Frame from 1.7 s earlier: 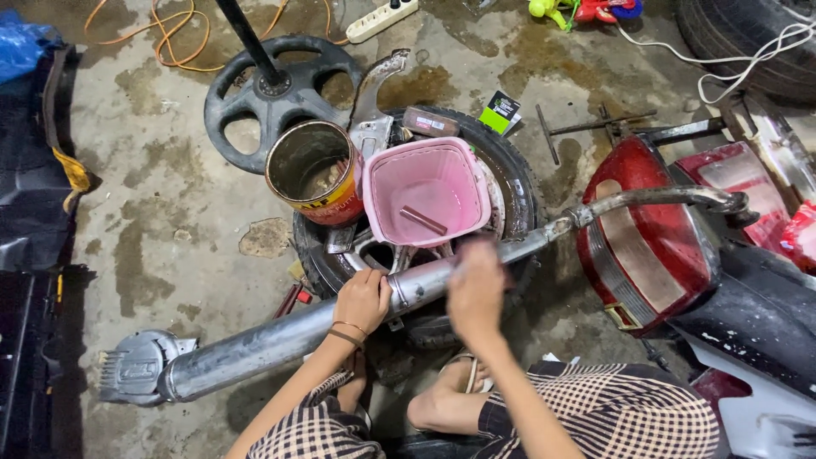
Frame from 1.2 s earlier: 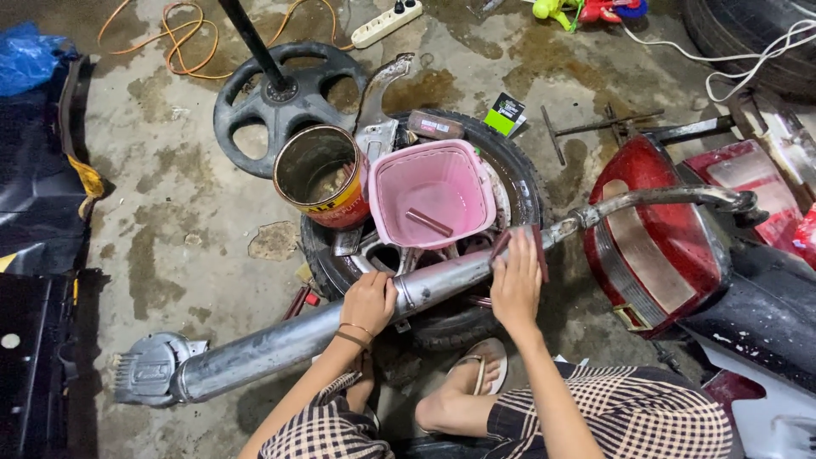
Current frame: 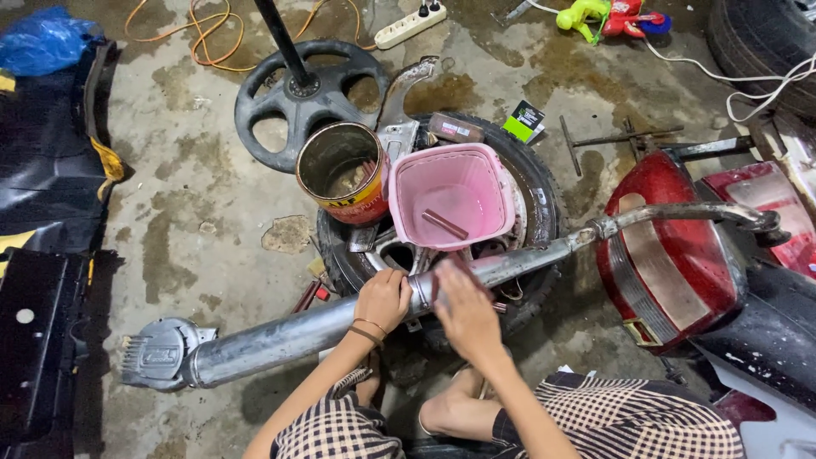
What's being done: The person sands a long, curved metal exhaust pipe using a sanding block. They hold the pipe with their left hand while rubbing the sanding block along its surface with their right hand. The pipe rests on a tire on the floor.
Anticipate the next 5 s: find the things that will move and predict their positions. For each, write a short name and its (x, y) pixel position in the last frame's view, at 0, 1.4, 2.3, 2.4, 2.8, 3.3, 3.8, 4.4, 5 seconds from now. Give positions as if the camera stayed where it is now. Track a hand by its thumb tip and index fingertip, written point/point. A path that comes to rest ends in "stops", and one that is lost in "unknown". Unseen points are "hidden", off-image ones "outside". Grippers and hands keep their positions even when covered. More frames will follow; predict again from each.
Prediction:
dark red sandpaper: (456, 275) (475, 269) (546, 251) (518, 257) (466, 266) (512, 265) (508, 251) (509, 263) (501, 263)
left hand: (406, 279)/(405, 279) (406, 279)/(405, 278) (407, 280)/(407, 278) (407, 280)/(406, 277) (407, 279)/(406, 278) (435, 298)/(415, 283) (429, 298)/(415, 271) (436, 302)/(443, 272) (440, 302)/(441, 274)
right hand: (435, 303)/(435, 269) (458, 287)/(463, 261) (520, 258)/(534, 237) (497, 264)/(504, 245) (446, 289)/(449, 262) (485, 268)/(498, 252) (483, 259)/(493, 242) (480, 263)/(494, 249) (463, 267)/(473, 261)

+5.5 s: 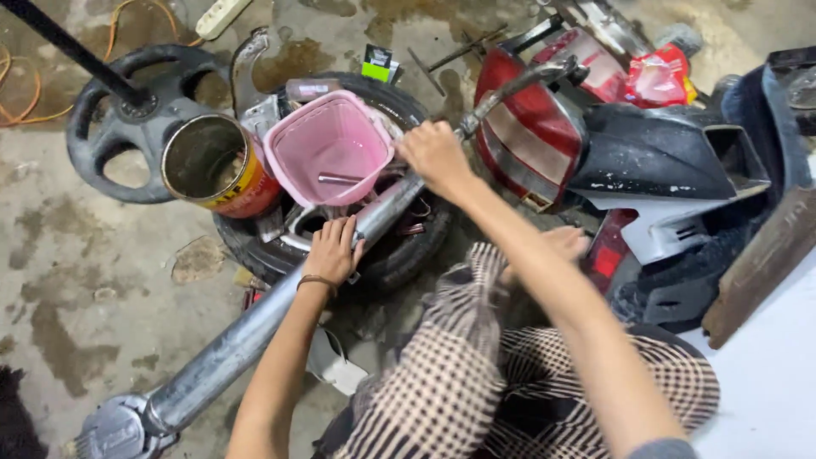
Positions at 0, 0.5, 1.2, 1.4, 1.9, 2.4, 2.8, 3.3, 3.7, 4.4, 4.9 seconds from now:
dark red sandpaper: hidden hidden (361, 116) (370, 110) (448, 56) (449, 112) (523, 138) (680, 111) (687, 99) (649, 124) (632, 85)
left hand: (365, 239)/(354, 214) (363, 237)/(351, 211) (362, 233)/(350, 210) (362, 234)/(350, 211) (364, 235)/(353, 212) (363, 234)/(351, 214) (381, 198)/(371, 192) (384, 97)/(392, 87) (479, 71)/(486, 64) (549, 80)/(551, 79) (413, 119)/(421, 114)

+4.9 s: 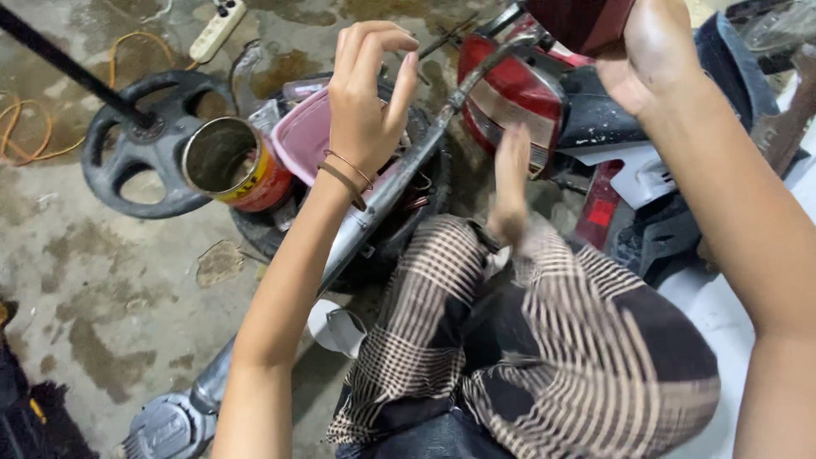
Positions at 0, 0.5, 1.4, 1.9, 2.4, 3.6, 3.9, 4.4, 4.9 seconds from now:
dark red sandpaper: (580, 22) (481, 73) (383, 177) (405, 151) (427, 136) (417, 141) (354, 190) (380, 169) (396, 151)
left hand: (407, 55)/(412, 52) (340, 115)/(341, 109) (387, 243)/(376, 237) (361, 275)/(352, 257) (361, 273)/(350, 257) (362, 279)/(353, 273) (377, 276)/(355, 263) (350, 266)/(360, 240) (335, 262)/(357, 240)
right hand: outside (503, 20)/(481, 51) (375, 191)/(374, 177) (391, 167)/(389, 156) (411, 146)/(410, 133) (405, 156)/(400, 146) (354, 195)/(349, 199) (380, 173)/(374, 180) (389, 155)/(385, 158)

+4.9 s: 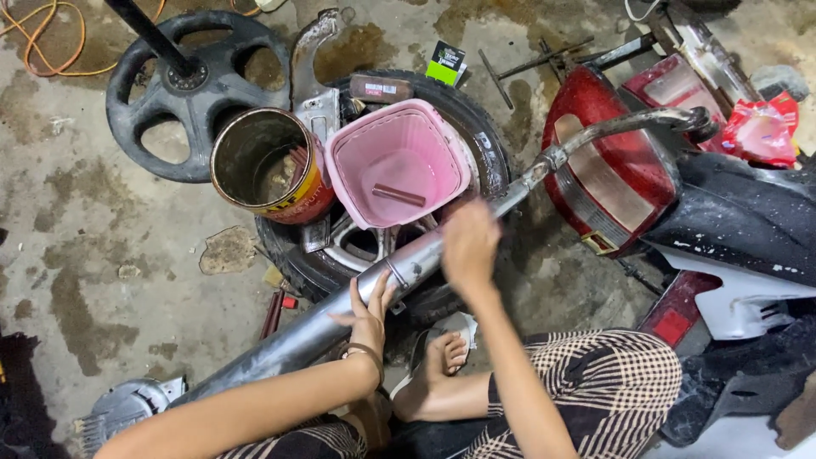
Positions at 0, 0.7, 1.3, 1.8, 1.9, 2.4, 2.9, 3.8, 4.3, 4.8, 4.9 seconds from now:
dark red sandpaper: (472, 217) (410, 257) (420, 245) (495, 199) (445, 231) (505, 197) (473, 217) (515, 196) (497, 205) (443, 237) (489, 207)
left hand: (358, 318)/(389, 293) (351, 327)/(383, 293) (365, 321)/(368, 287) (371, 337)/(363, 298) (368, 335)/(362, 297) (358, 336)/(359, 300) (364, 333)/(362, 294) (362, 328)/(361, 291) stops
right hand: (461, 221)/(454, 219) (410, 260)/(395, 270) (414, 254)/(409, 254) (475, 206)/(472, 203) (437, 236)/(432, 244) (481, 204)/(483, 186) (463, 224)/(458, 228) (494, 203)/(495, 185) (476, 215)/(472, 198) (439, 235)/(428, 257) (474, 212)/(468, 216)

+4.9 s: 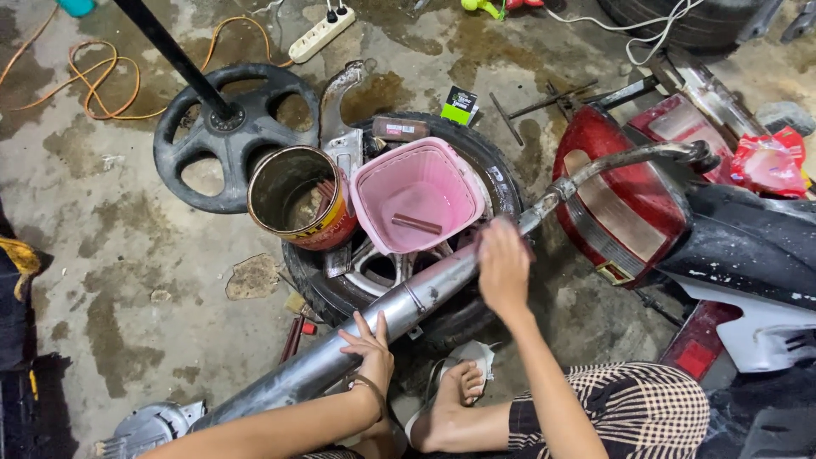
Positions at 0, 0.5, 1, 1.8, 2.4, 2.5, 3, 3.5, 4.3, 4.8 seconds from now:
dark red sandpaper: (502, 236) (442, 273) (432, 278) (474, 253) (490, 242) (506, 233) (487, 245) (438, 276) (479, 246) (439, 273)
right hand: (487, 240)/(483, 245) (436, 275)/(428, 289) (418, 299)/(414, 271) (465, 253)/(459, 260) (474, 245)/(470, 246) (485, 240)/(485, 223) (475, 248)/(469, 253) (433, 288)/(424, 276) (471, 247)/(467, 256) (430, 289)/(422, 277)

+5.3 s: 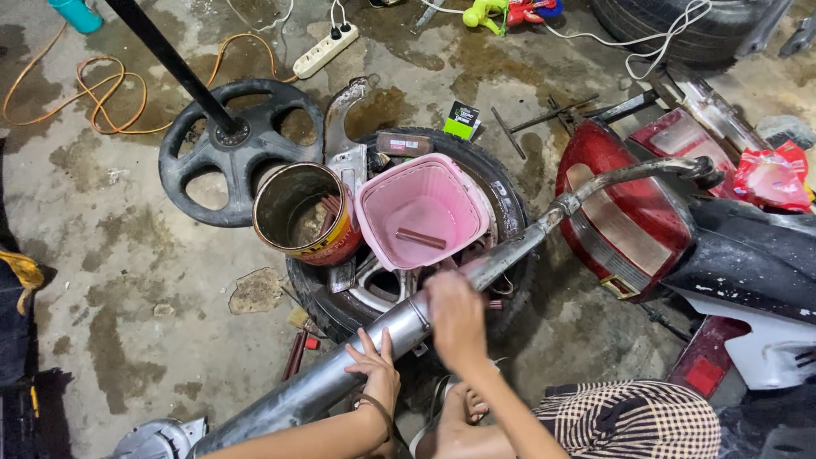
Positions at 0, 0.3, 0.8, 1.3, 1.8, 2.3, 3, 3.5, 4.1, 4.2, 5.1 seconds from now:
dark red sandpaper: (449, 284) (491, 258) (453, 282) (446, 286) (483, 263) (510, 250) (510, 249) (458, 283) (431, 305) (430, 311) (436, 303)
right hand: (445, 293)/(437, 299) (478, 262)/(474, 269) (444, 296)/(438, 283) (441, 303)/(434, 280) (468, 268)/(464, 273) (490, 260)/(486, 242) (491, 257)/(490, 239) (449, 287)/(439, 288) (416, 329)/(411, 299) (410, 337)/(403, 308) (417, 328)/(410, 301)

